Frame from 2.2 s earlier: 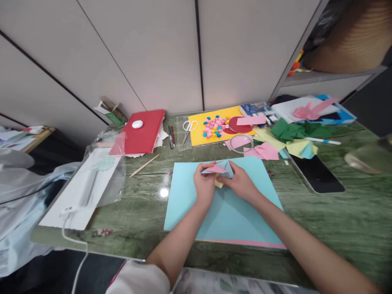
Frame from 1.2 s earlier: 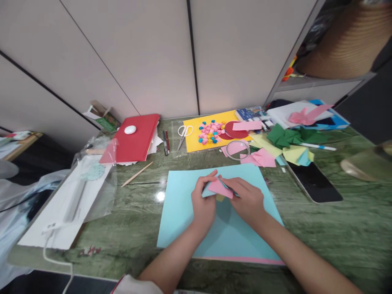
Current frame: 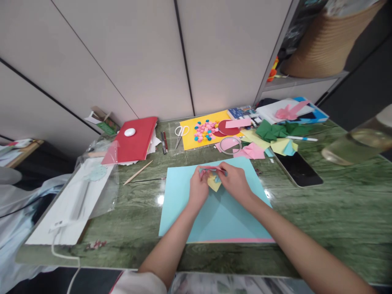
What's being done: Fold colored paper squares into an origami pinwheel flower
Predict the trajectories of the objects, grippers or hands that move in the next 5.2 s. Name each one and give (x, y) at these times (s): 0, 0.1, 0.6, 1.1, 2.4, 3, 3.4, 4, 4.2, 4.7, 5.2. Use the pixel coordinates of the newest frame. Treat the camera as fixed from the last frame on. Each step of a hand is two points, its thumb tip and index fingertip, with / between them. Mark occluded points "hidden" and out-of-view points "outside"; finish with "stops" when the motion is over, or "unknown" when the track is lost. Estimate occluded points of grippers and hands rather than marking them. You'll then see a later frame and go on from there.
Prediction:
pink, blue and yellow origami pinwheel flower: (213, 176) (213, 176) (212, 176) (212, 177) (232, 189) (217, 194) stops
thin roll of white tape: (230, 145) (230, 145) (230, 145) (230, 145) (232, 144) (210, 159) (202, 157) (212, 156) (213, 157) (205, 166) (203, 163)
left hand: (208, 173)/(211, 170) (208, 173)/(211, 171) (211, 174)/(212, 170) (209, 184)/(212, 172) (223, 193)/(234, 177) (213, 174)/(209, 169) (206, 172)/(204, 170) (204, 170)/(192, 156) (199, 170)/(197, 164) (198, 167)/(203, 168) (212, 174)/(214, 172)
right hand: (219, 170)/(218, 175) (219, 170)/(218, 175) (218, 172)/(216, 173) (220, 177)/(215, 175) (237, 154)/(232, 154) (224, 173)/(217, 171) (228, 167)/(224, 156) (224, 168)/(222, 161) (224, 170)/(219, 164) (221, 175)/(212, 171) (228, 168)/(216, 164)

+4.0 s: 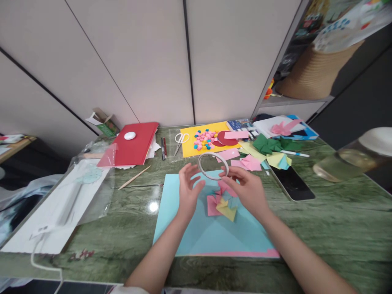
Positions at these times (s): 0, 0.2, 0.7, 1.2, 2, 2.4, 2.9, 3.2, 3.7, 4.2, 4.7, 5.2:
pink, blue and yellow origami pinwheel flower: (222, 203) (222, 203) (222, 203) (222, 203) (222, 203) (222, 203) (222, 203) (222, 203) (222, 203) (222, 203) (222, 203) (221, 176)
thin roll of white tape: (213, 166) (214, 166) (205, 175) (203, 172) (208, 174) (199, 172) (201, 174) (200, 175) (200, 176) (200, 175) (181, 165) (186, 168)
left hand: (204, 179)/(193, 165) (200, 179)/(198, 173) (199, 176)/(204, 177) (212, 184)/(213, 182) (212, 185)/(211, 176) (205, 183)/(208, 181) (210, 186)/(213, 178) (210, 185)/(214, 179) (210, 186)/(214, 179) (211, 188)/(214, 184) (189, 173)/(191, 169) (206, 176)/(214, 188)
right hand: (223, 178)/(222, 171) (224, 180)/(220, 174) (220, 185)/(212, 181) (227, 178)/(216, 174) (220, 183)/(215, 183) (217, 187)/(210, 180) (220, 184)/(212, 179) (224, 180)/(220, 169) (220, 184)/(215, 185) (216, 186)/(216, 188) (226, 178)/(226, 162) (234, 175)/(232, 163)

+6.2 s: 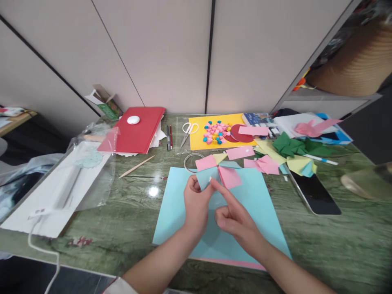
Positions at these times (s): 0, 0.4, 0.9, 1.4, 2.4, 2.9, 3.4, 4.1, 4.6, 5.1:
right hand: (216, 219)/(212, 182) (219, 215)/(214, 180) (220, 212)/(214, 179) (216, 208)/(214, 179) (214, 219)/(213, 180) (214, 216)/(214, 179) (214, 215)/(213, 179) (215, 214)/(213, 179) (215, 213)/(213, 179) (220, 214)/(213, 179)

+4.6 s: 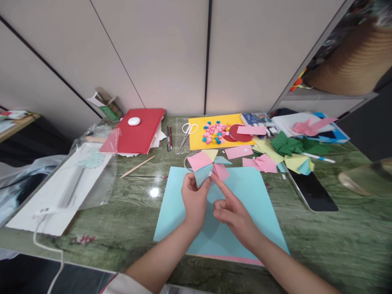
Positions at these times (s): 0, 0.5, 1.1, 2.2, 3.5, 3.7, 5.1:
pink, blue and yellow origami pinwheel flower: (209, 165) (209, 166) (211, 165) (207, 165) (200, 167) (210, 172) (221, 181)
left hand: (209, 178)/(202, 180) (208, 178)/(201, 179) (208, 178)/(202, 179) (207, 180)/(200, 184) (194, 169)/(188, 170) (203, 173)/(197, 172) (219, 179)/(214, 177)
right hand: (213, 209)/(211, 177) (218, 210)/(212, 177) (222, 210)/(210, 178) (213, 211)/(212, 178) (212, 205)/(205, 195) (224, 195)/(224, 190) (232, 193)/(228, 191)

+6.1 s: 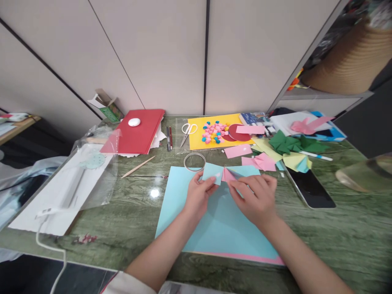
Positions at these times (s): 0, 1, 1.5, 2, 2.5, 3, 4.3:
pink, blue and yellow origami pinwheel flower: (221, 175) (218, 178) (218, 178) (218, 178) (217, 178) (217, 178) (212, 169)
left hand: (216, 176)/(209, 171) (220, 185)/(211, 177) (219, 185)/(212, 179) (219, 185)/(212, 179) (219, 185)/(212, 180) (220, 185)/(212, 180) (210, 179)/(201, 178)
right hand: (231, 183)/(233, 185) (228, 184)/(227, 183) (227, 185)/(225, 183) (228, 185)/(226, 184) (230, 184)/(226, 183) (229, 184)/(227, 184) (234, 177)/(230, 192)

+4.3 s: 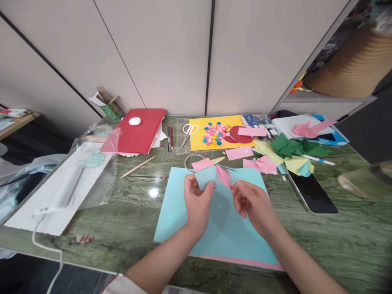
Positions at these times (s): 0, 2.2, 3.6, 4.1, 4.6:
pink, blue and yellow origami pinwheel flower: (214, 171) (228, 174) stops
left hand: (212, 182)/(202, 181) (217, 183)/(209, 186) (218, 184)/(211, 189) stops
right hand: (236, 181)/(232, 196) (231, 182)/(226, 177) stops

